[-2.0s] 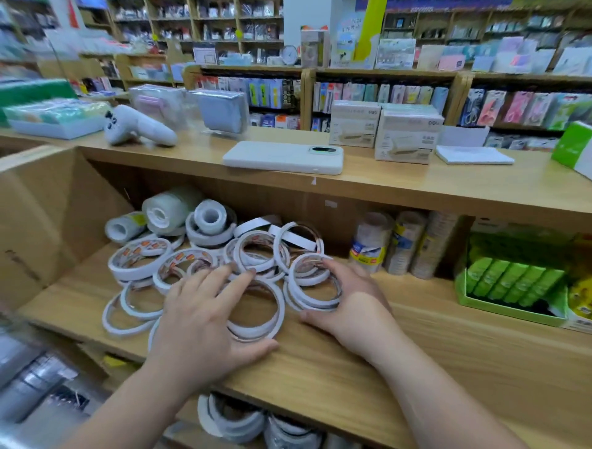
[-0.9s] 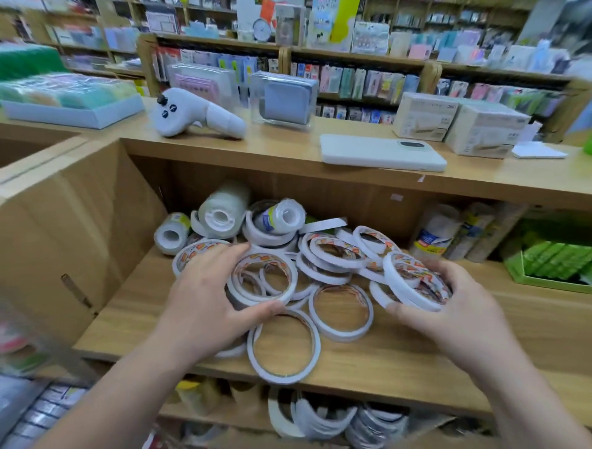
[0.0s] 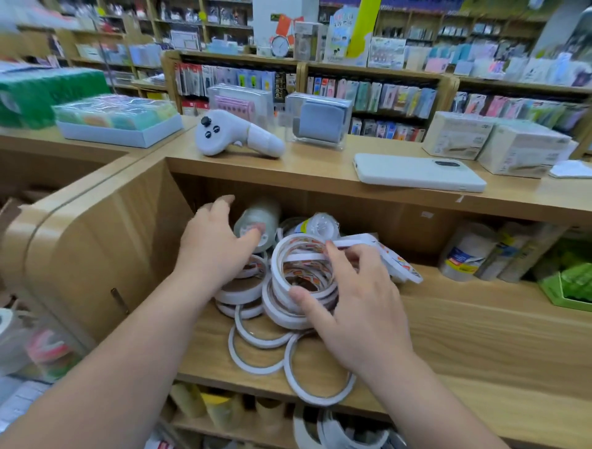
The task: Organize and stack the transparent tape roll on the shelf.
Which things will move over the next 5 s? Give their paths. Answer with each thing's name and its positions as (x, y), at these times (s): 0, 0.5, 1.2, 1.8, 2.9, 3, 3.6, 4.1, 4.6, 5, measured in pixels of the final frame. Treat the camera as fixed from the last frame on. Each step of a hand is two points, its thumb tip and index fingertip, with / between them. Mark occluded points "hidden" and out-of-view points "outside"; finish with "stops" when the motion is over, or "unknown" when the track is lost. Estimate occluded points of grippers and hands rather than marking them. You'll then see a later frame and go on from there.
wide clear tape pack: (259, 222) (247, 218) (251, 242) (422, 263) (449, 259) (447, 256) (435, 244) stops
tall labelled clear tape pack: (316, 228) (315, 228) (336, 227) (546, 288) (545, 298) (540, 297) (512, 273) (519, 264) stops
left hand: (260, 224)/(229, 199) (259, 228)/(225, 213) (266, 263)/(230, 231) (441, 308)/(402, 238) (470, 258)/(434, 236) (460, 260)/(434, 242) (501, 289)/(487, 264) (505, 296)/(494, 262) (421, 273)/(418, 258) (224, 255)/(194, 231)
right hand: (291, 288)/(326, 237) (327, 219)/(341, 214) (349, 220)/(358, 221) outside/(568, 274) (535, 309)/(554, 281) (531, 311)/(551, 280) (507, 289)/(514, 276) (511, 279)/(514, 271) (428, 277)/(432, 264) (306, 285)/(309, 246)

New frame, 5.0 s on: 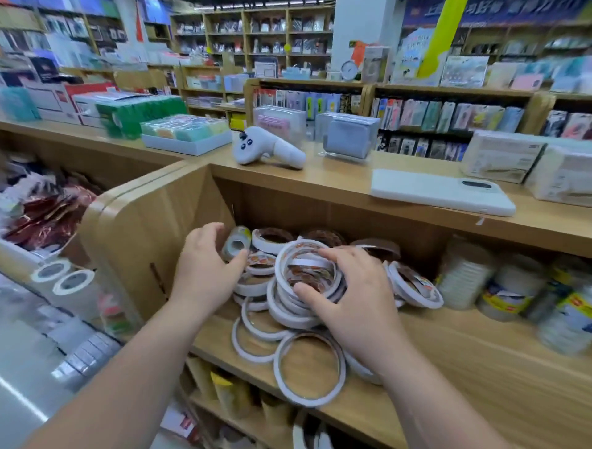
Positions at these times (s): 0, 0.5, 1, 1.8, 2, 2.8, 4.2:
short labelled clear tape pack: (237, 243) (242, 241) (232, 217) (533, 329) (519, 320) (531, 317) (531, 317)
white tape roll: (310, 368) (310, 368) (310, 368) (310, 368) (310, 368) (310, 368) (317, 378)
white tape roll: (363, 368) (363, 368) (363, 368) (363, 368) (363, 368) (363, 368) (437, 383)
left hand: (243, 250)/(223, 226) (258, 251)/(244, 231) (238, 222)/(230, 198) (543, 348)/(533, 312) (531, 337)/(522, 300) (533, 363)/(500, 324) (337, 428)/(316, 347)
right hand: (299, 283)/(314, 250) (298, 274)/(313, 252) (296, 276)/(320, 242) (520, 359)/(539, 334) (578, 345)/outside (551, 343)/(571, 347) (414, 430)/(448, 364)

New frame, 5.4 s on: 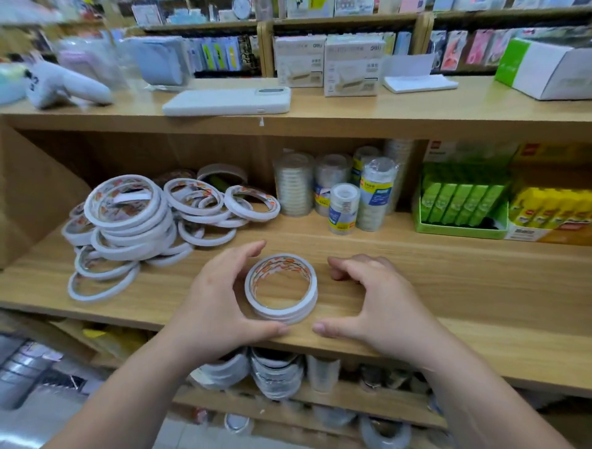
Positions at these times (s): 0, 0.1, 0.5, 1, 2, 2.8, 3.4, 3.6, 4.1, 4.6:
white tape roll: (122, 201) (122, 201) (122, 201) (126, 200) (274, 251) (277, 256) (284, 259) (284, 259) (284, 259) hidden
white tape roll: (281, 285) (281, 284) (286, 280) (281, 268) (281, 268) hidden hidden hidden hidden hidden
white tape roll: (282, 299) (282, 298) (287, 293) (280, 279) hidden hidden hidden hidden hidden hidden
white tape roll: (128, 217) (128, 217) (128, 217) (128, 217) (128, 217) (128, 217) (137, 205) (134, 190) (278, 247) (276, 253)
left hand: (290, 339)/(270, 242) (283, 336)/(266, 241) (289, 324)/(267, 237) (160, 222)/(103, 187) (289, 286)/(260, 206) (296, 293)/(264, 212) (165, 217)/(106, 177) (165, 209)/(99, 156) (296, 283)/(267, 204) (290, 293)/(267, 212)
right hand: (314, 331)/(323, 259) (300, 326)/(313, 253) (295, 321)/(302, 258) (270, 305)/(299, 240) (286, 306)/(312, 241) (279, 292)/(300, 238) (280, 298)/(302, 241) (280, 298)/(302, 241) (293, 294)/(312, 238) (292, 281)/(305, 238)

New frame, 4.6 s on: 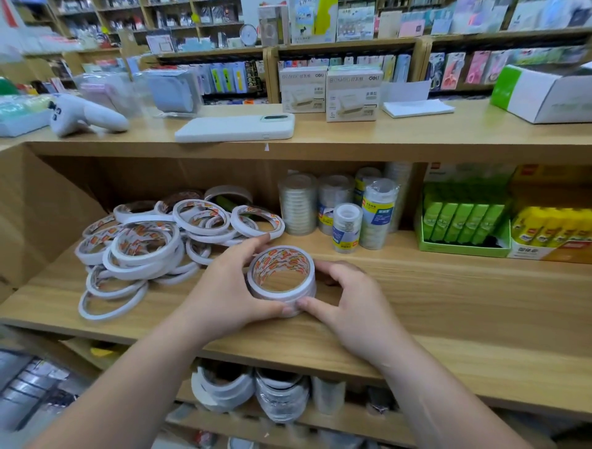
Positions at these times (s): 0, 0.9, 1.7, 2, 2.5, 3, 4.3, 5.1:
white tape roll: (141, 211) (133, 209) (141, 193) (277, 259) (279, 266) (280, 265) hidden hidden
white tape roll: (202, 217) (202, 217) (202, 217) (202, 217) (202, 217) (202, 217) (279, 263) (278, 259)
white tape roll: hidden hidden hidden hidden hidden hidden (210, 224) (238, 224)
left hand: (295, 313)/(272, 232) (168, 210)/(132, 214) (163, 205)/(133, 178) (286, 282)/(267, 241) (291, 312)/(253, 233) (274, 290)/(239, 219) (293, 298)/(267, 224) (247, 239)/(249, 214)
right hand: (297, 301)/(309, 257) (279, 311)/(309, 252) (279, 315)/(309, 253) (292, 307)/(322, 252) (293, 298)/(312, 252) (288, 302)/(309, 254) (295, 304)/(311, 260) (288, 309)/(314, 245)

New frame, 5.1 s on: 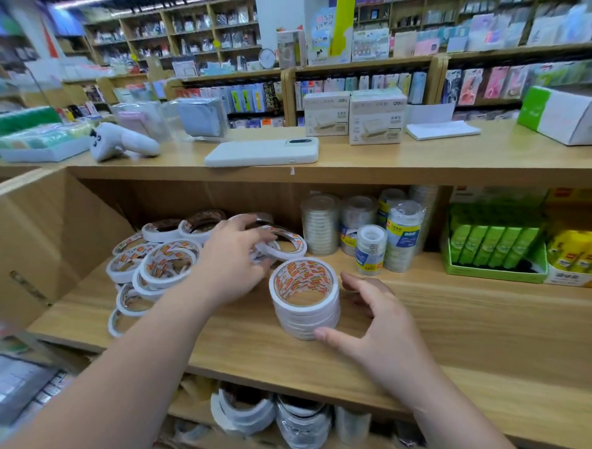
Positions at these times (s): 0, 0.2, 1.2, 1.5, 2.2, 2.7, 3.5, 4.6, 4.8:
white tape roll: (262, 246) (245, 226) (302, 279) (304, 279) (290, 281) (290, 281) (290, 281) hidden hidden
white tape roll: (171, 263) (171, 263) (171, 263) (171, 263) (173, 260) (183, 246) (260, 264) (279, 274) (284, 278)
left hand: (270, 261)/(272, 236) (281, 260)/(274, 248) (307, 325)/(280, 256) (306, 322)/(276, 256) (199, 280)/(153, 230) (180, 267)/(179, 215) (259, 301)/(254, 222) (266, 312)/(263, 229) (269, 314)/(267, 235)
right hand: (314, 336)/(338, 270) (316, 335)/(340, 273) (326, 320)/(336, 272) (323, 314)/(330, 277) (294, 322)/(321, 274) (257, 330)/(302, 275) (274, 312)/(312, 265) (291, 284)/(292, 255) (293, 284)/(295, 257)

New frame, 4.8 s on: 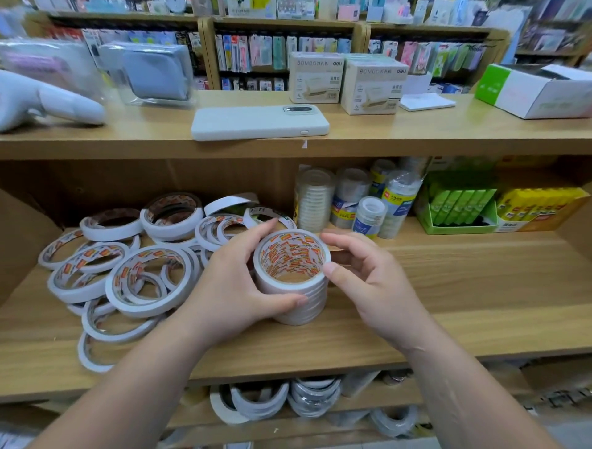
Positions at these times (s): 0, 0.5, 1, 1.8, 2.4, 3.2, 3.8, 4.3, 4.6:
white tape roll: (150, 279) (96, 284) (125, 286) (94, 259) (80, 275) stops
bunch of thin white tape rolls: (116, 334) (116, 334) (116, 334) (116, 334) (117, 339) (87, 345) (29, 368) (193, 267) (267, 251)
left hand: (305, 302)/(279, 217) (231, 294)/(197, 227) (123, 258)/(99, 230) (117, 276)/(88, 233) (134, 364)/(131, 331) (123, 367)/(70, 353) (52, 401)/outside (215, 302)/(171, 281) (282, 286)/(246, 263)
right hand: (323, 266)/(318, 237) (288, 327)/(311, 238) (285, 320)/(303, 248) (252, 321)/(278, 254) (250, 319)/(276, 260) (244, 322)/(273, 261) (248, 319)/(274, 262) (258, 326)/(292, 248) (310, 262)/(308, 229)

